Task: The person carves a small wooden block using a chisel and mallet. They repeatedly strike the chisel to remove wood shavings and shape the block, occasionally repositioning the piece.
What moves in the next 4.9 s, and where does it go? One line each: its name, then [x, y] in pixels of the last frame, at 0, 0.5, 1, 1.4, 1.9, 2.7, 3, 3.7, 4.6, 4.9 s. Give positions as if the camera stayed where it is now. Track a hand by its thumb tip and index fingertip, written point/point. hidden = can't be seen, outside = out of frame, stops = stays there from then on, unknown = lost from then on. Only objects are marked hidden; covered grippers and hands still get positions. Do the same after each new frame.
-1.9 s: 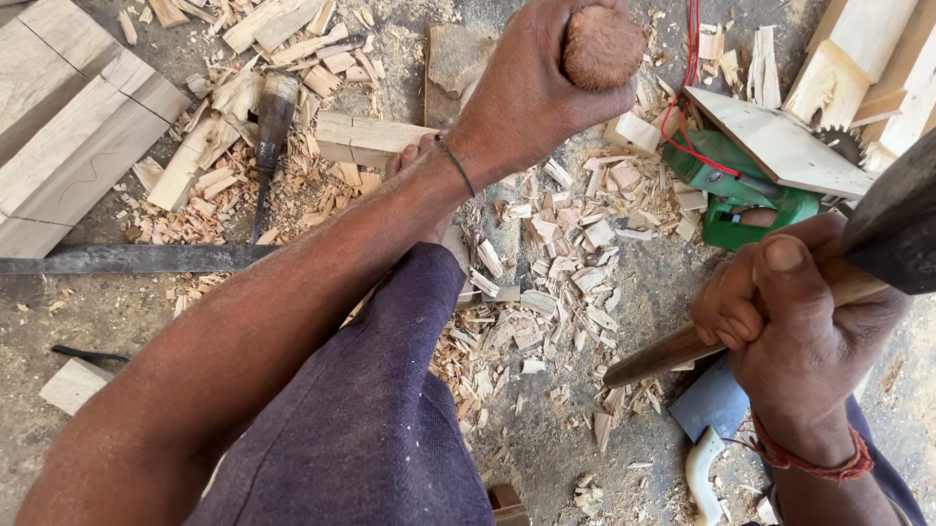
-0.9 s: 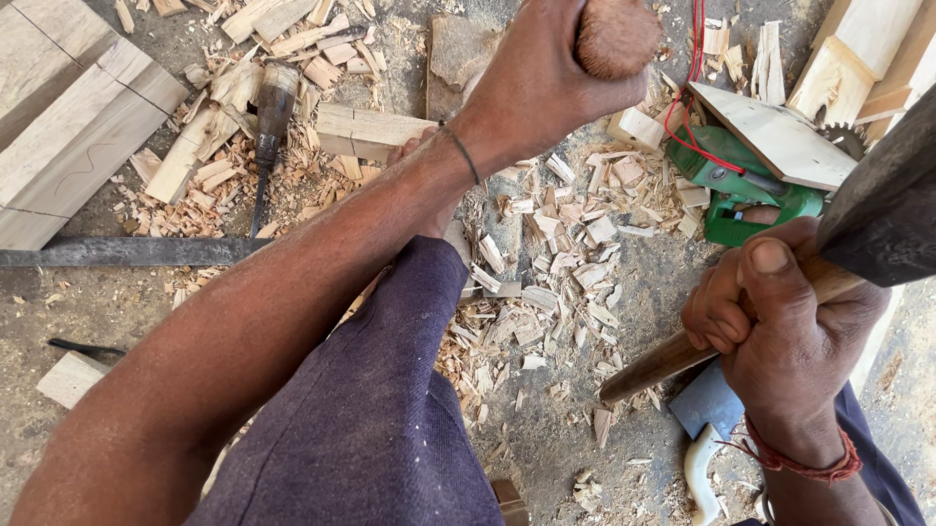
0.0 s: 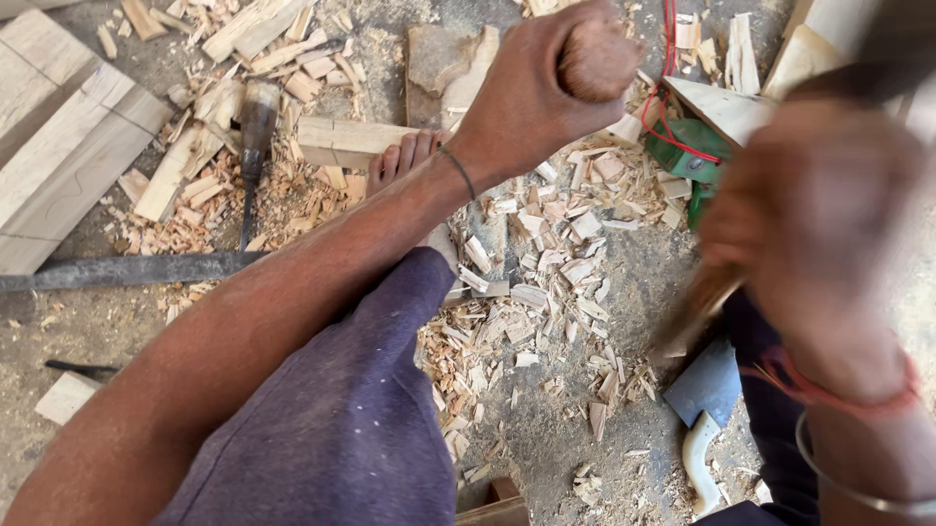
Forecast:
wide chisel with wooden handle: [592, 66] [582, 85] [565, 87] [528, 33] [543, 53] [543, 148] [558, 52] [540, 146] [554, 140] [553, 11]
adze hammer with wooden handle: [812, 168] [787, 129] [718, 147] [732, 165] [757, 196] [662, 206] [771, 194] [652, 213] [654, 201] [756, 274]
left hand: [623, 108]/[610, 34] [611, 130]/[594, 24] [590, 133]/[577, 50] [570, 69]/[528, 14] [586, 83]/[562, 37] [584, 143]/[589, 108] [605, 93]/[577, 30] [604, 163]/[607, 103] [606, 165]/[602, 89] [623, 51]/[569, 12]
right hand: [783, 124]/[752, 199] [678, 148]/[667, 180] [662, 155]/[665, 190] [704, 163]/[694, 228] [726, 182]/[705, 256] [629, 220]/[629, 235] [734, 186]/[722, 257] [615, 210]/[621, 205] [645, 225]/[651, 255] [679, 234]/[682, 258]

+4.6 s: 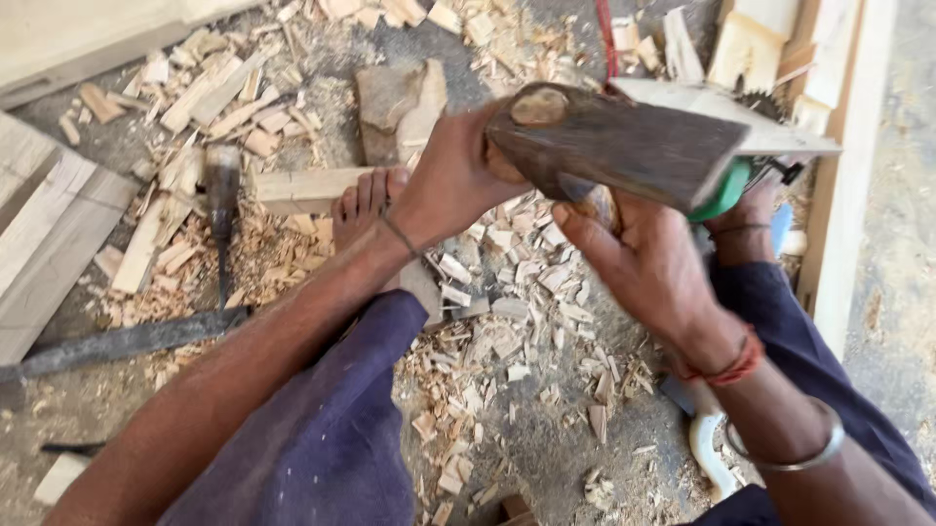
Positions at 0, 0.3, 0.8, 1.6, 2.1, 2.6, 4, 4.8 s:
wide chisel with wooden handle: [500, 161] [463, 49] [452, 59] [513, 61] [501, 61] [489, 62] [485, 57] [490, 68]
adze hammer with wooden handle: [603, 205] [708, 261] [693, 270] [692, 241] [604, 133] [705, 150] [690, 145] [705, 184]
left hand: [553, 177]/[537, 107] [531, 77]/[481, 47] [515, 41]/[468, 66] [559, 86]/[542, 51] [537, 129]/[533, 94] [535, 94]/[514, 69] [530, 90]/[509, 66] [532, 101]/[513, 76]
right hand: [598, 228]/[610, 256] [630, 233]/[638, 255] [638, 236]/[641, 269] [629, 213]/[642, 245] [604, 181]/[601, 186] [670, 140]/[670, 211] [658, 141]/[668, 200] [662, 177]/[660, 238]

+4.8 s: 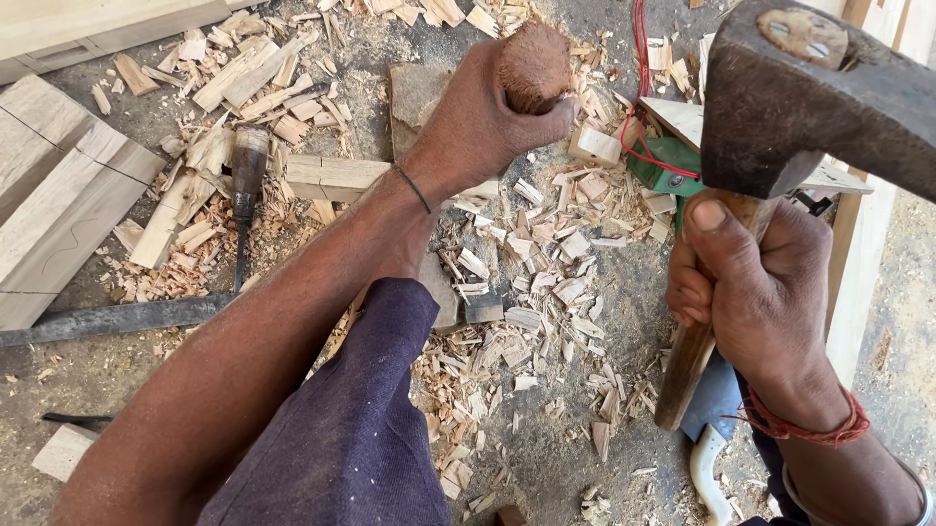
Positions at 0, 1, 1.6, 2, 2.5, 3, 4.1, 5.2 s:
wide chisel with wooden handle: [532, 76] [542, 73] [553, 78] [557, 73] [554, 78] [550, 88] [527, 65] [551, 84]
adze hammer with wooden handle: [749, 212] [752, 216] [739, 138] [846, 111] [841, 109] [787, 140] [716, 132] [801, 139]
left hand: [572, 113]/[554, 86] [586, 109]/[571, 88] [588, 118]/[571, 99] [588, 105]/[569, 95] [582, 116]/[558, 103] [580, 121]/[547, 80] [559, 100]/[546, 85] [577, 119]/[563, 91]
right hand: [705, 201]/[695, 262] [713, 204]/[701, 260] [710, 124]/[693, 196] [805, 99]/[738, 137] [755, 138]/[735, 178] [813, 70]/[734, 133] [692, 131]/[679, 199] [813, 73]/[750, 117]

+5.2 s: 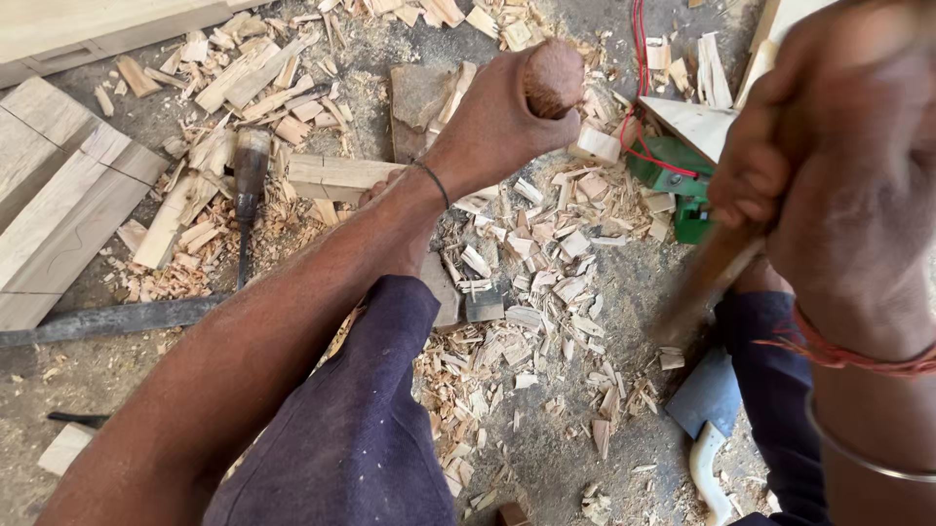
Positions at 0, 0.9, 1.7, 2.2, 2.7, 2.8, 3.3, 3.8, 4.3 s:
wide chisel with wooden handle: [550, 85] [256, 47] [92, 61] outside [300, 96] [380, 107] [579, 171] [588, 96] [585, 154]
adze hammer with wooden handle: [797, 139] [742, 376] [724, 423] [713, 451] [587, 320] [586, 309] stops
small notched wooden block: [371, 177] [371, 177] [371, 177] [371, 177] [371, 177] [371, 177] [400, 218] [360, 259] [389, 253]
left hand: [576, 120]/[562, 91] [433, 145]/[420, 90] [396, 474]/[395, 442] unknown
right hand: [806, 75]/[746, 118] [707, 383]/[725, 420] [800, 322]/[815, 326] [475, 385]/[474, 368] [466, 369]/[462, 349] [466, 372]/[469, 352] [462, 392]/[462, 373] [456, 390]/[465, 366] [453, 383]/[472, 378]

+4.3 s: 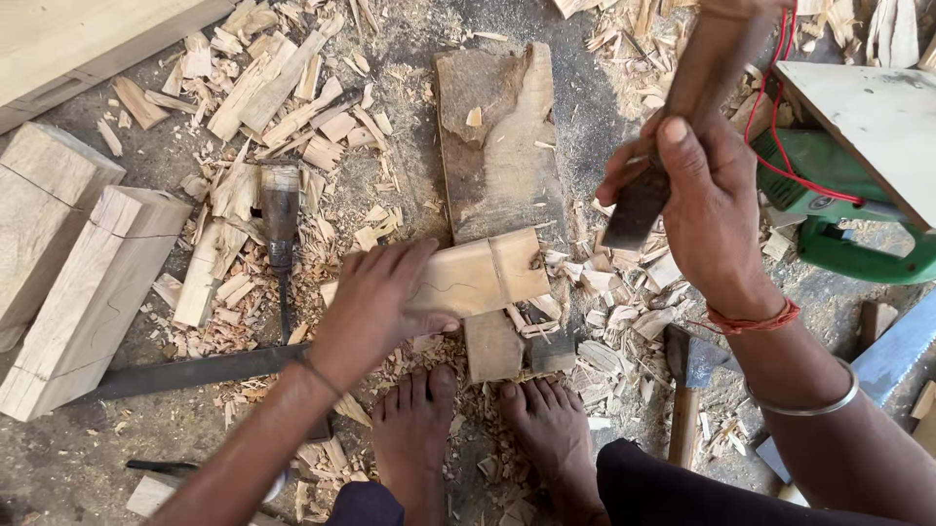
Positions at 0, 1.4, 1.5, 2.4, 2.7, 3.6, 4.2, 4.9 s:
wide chisel with wooden handle: [680, 124] [724, 146] [701, 143] [631, 153] [625, 169] [644, 194] [667, 208] [688, 147]
small notched wooden block: [442, 285] [441, 271] [442, 271] [450, 277] [447, 288] [444, 309] [437, 307] [435, 279]
left hand: [459, 326]/[434, 232] [473, 281]/[430, 240] [474, 278]/[431, 239] [479, 280]/[435, 235] [481, 286]/[435, 252] [458, 320]/[442, 245] [448, 331]/[436, 238] [456, 290]/[435, 251]
right hand: [511, 393]/[530, 378] [928, 150]/[694, 111] [915, 162]/[682, 127] [773, 114]/[638, 142] [812, 135]/[653, 141] [734, 171]/[625, 189] [774, 203]/[630, 207] [798, 155]/[670, 165]

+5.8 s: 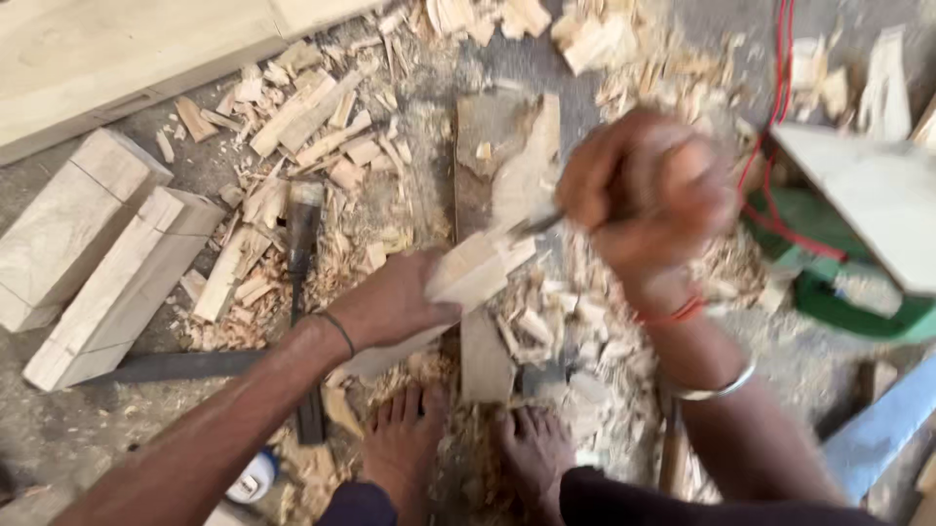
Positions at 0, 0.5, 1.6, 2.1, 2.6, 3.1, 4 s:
wide chisel with wooden handle: [607, 197] [691, 189] [658, 240] [564, 248] [628, 237] [622, 227] [616, 226]
left hand: [458, 316]/[447, 266] [459, 311]/[443, 258] [457, 321]/[441, 277] [456, 329]/[440, 268] [460, 325]/[445, 286] [461, 326]/[439, 286] [470, 324]/[453, 256]
right hand: [722, 149]/[644, 188] [840, 186]/[725, 216] [740, 256]/[666, 265] [599, 230]/[571, 241] [648, 253]/[607, 265] [669, 236]/[631, 249] [639, 208]/[612, 227]

